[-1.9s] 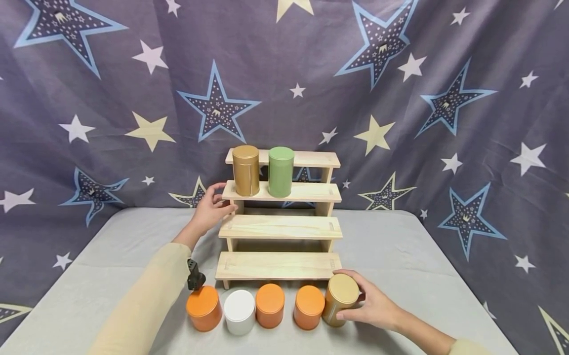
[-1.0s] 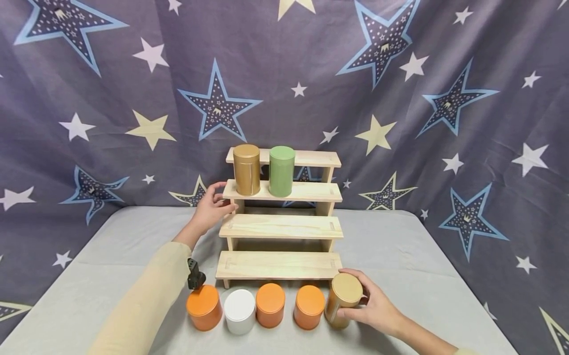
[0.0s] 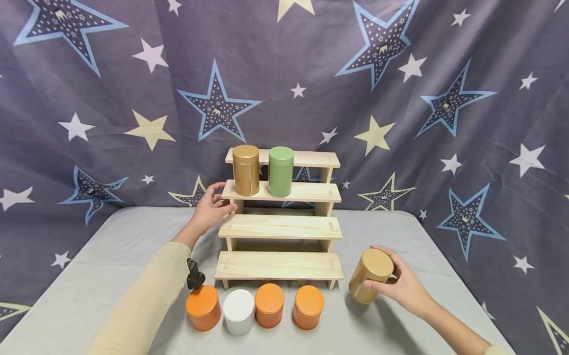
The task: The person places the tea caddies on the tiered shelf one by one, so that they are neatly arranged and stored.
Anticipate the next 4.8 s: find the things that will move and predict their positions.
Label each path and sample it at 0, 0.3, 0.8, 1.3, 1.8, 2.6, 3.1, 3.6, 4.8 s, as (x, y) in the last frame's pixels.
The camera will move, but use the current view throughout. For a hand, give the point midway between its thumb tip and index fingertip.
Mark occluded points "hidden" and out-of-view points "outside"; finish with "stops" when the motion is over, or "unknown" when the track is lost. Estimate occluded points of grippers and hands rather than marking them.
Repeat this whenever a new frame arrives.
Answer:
tall gold tea caddy: (371, 275) (375, 266) (375, 243) (374, 231) (370, 221) (356, 196) (343, 183) (330, 176) (315, 173)
right hand: (362, 262) (367, 252) (367, 230) (366, 217) (362, 207) (349, 183) (335, 169) (324, 162) (309, 159)

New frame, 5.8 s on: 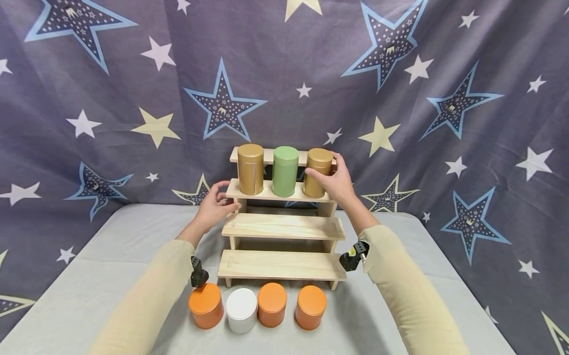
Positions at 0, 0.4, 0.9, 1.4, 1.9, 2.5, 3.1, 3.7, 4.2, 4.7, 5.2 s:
short orange tea caddy: (311, 307) (311, 307) (311, 307) (311, 307) (311, 307) (311, 307) (311, 307) (311, 307) (311, 306) (311, 305) (313, 292)
right hand: (312, 161) (315, 166) (322, 175) (327, 187) (321, 210) (312, 247) (309, 285) (307, 299) (304, 300) (305, 298) (306, 285)

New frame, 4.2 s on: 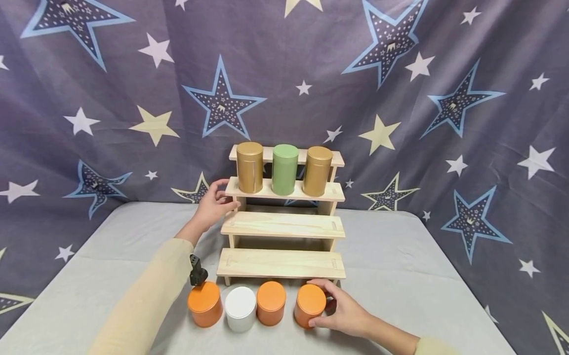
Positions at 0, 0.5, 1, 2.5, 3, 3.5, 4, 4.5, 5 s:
short orange tea caddy: (310, 305) (311, 304) (312, 291) (310, 262) (305, 252) (296, 242) (282, 233) (272, 228) (265, 220)
right hand: (303, 299) (304, 297) (305, 284) (303, 254) (297, 245) (289, 235) (275, 226) (265, 220) (258, 212)

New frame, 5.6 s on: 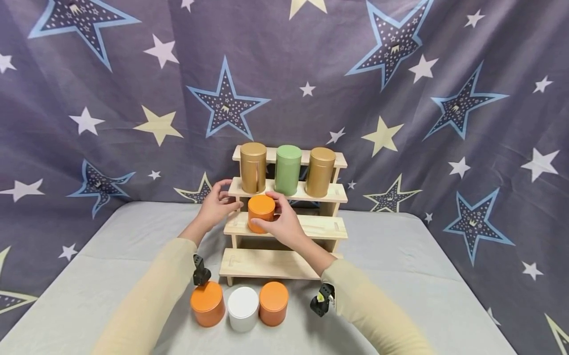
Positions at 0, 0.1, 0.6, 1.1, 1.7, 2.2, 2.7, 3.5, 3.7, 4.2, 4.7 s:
right hand: (254, 206) (253, 206) (251, 205) (251, 205) (257, 206) (270, 212) (277, 225) (284, 259) (284, 269) (282, 292) (277, 298)

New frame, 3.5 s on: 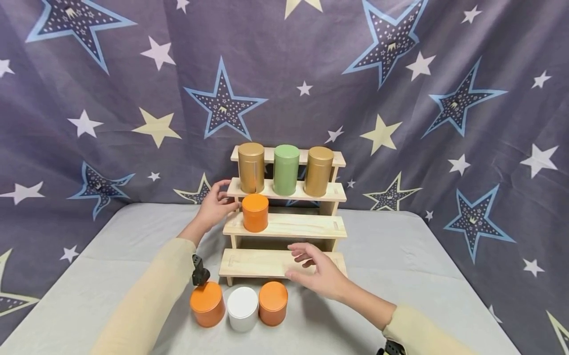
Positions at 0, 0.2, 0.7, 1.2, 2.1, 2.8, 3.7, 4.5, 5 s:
short orange tea caddy: (273, 303) (273, 303) (273, 303) (273, 303) (273, 303) (276, 301) (296, 275) (304, 242) (296, 226)
right hand: (282, 258) (282, 268) (281, 291) (276, 297) (266, 296) (268, 295) (288, 268) (298, 235) (289, 219)

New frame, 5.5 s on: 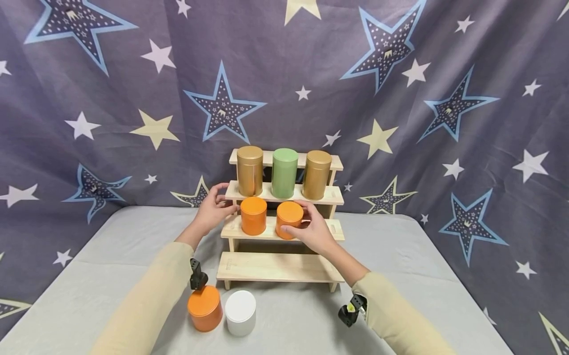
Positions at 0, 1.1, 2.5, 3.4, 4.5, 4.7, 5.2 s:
right hand: (282, 214) (281, 209) (292, 219) (269, 268) (239, 307) (236, 306) (232, 306)

